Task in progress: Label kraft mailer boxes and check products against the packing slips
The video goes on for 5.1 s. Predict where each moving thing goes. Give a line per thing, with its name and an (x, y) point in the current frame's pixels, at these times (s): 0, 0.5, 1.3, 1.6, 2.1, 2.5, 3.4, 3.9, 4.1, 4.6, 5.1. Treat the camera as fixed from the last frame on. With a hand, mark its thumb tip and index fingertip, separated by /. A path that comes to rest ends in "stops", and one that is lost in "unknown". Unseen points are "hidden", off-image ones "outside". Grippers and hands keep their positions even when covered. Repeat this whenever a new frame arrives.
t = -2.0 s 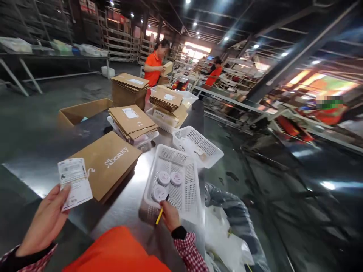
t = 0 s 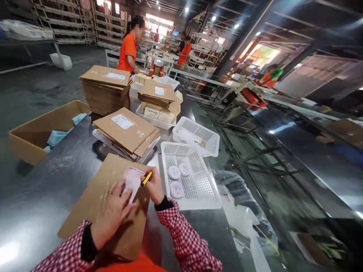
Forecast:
white printed packing slip: (132, 182) (128, 179) (121, 173) (121, 172) (122, 169) stops
yellow and black pen: (147, 178) (143, 195) (133, 189) (143, 180) (134, 176) (129, 179) stops
left hand: (129, 199)/(132, 189) (112, 178)/(106, 176) (112, 179)/(118, 170) (117, 180)/(119, 170) (119, 182)/(120, 168) stops
right hand: (140, 178)/(146, 175) (137, 188)/(146, 191) (127, 184)/(136, 184) (138, 174)/(135, 175) (121, 173)/(122, 172) (119, 175)/(118, 180) (119, 175)/(118, 180) (118, 175)/(117, 181) (118, 175)/(117, 181) stops

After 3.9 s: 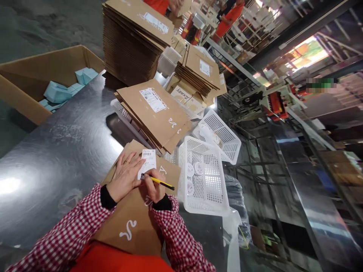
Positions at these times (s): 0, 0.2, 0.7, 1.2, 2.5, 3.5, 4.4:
white printed packing slip: (147, 162) (148, 162) (148, 163) (148, 163) (147, 163) (150, 167) (197, 267)
yellow and black pen: (160, 182) (160, 182) (163, 182) (162, 181) (162, 180) (181, 200) outside
left hand: (141, 177)/(146, 161) (140, 176)/(146, 161) (141, 178)/(145, 161) (141, 177)/(145, 161) (141, 178)/(145, 160) (146, 181)/(149, 162) (193, 253)/(182, 216)
right hand: (147, 174)/(144, 179) (147, 174)/(144, 180) (151, 173)/(148, 178) (149, 173)/(146, 178) (150, 173)/(148, 179) (164, 174)/(164, 171) (233, 244)/(232, 235)

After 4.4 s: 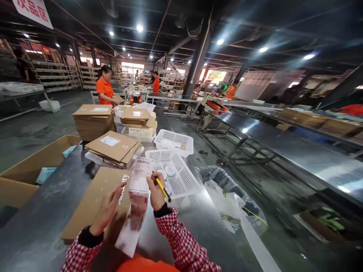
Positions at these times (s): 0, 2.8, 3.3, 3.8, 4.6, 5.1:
yellow and black pen: (162, 188) (197, 161) (179, 146) stops
right hand: (148, 178)/(152, 178) (195, 150)/(193, 152) (184, 142)/(182, 140) (135, 204)/(132, 217) (131, 211)/(132, 198) (137, 229)/(141, 212)

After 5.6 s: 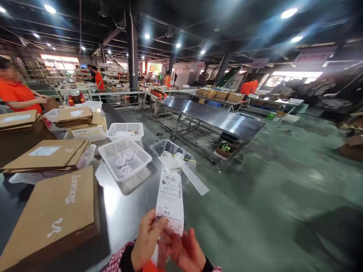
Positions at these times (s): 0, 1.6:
white printed packing slip: (170, 202) (293, 158)
left hand: (166, 216)/(169, 216) (301, 158)/(290, 161)
right hand: (188, 231)/(164, 224) (299, 172)/(296, 171)

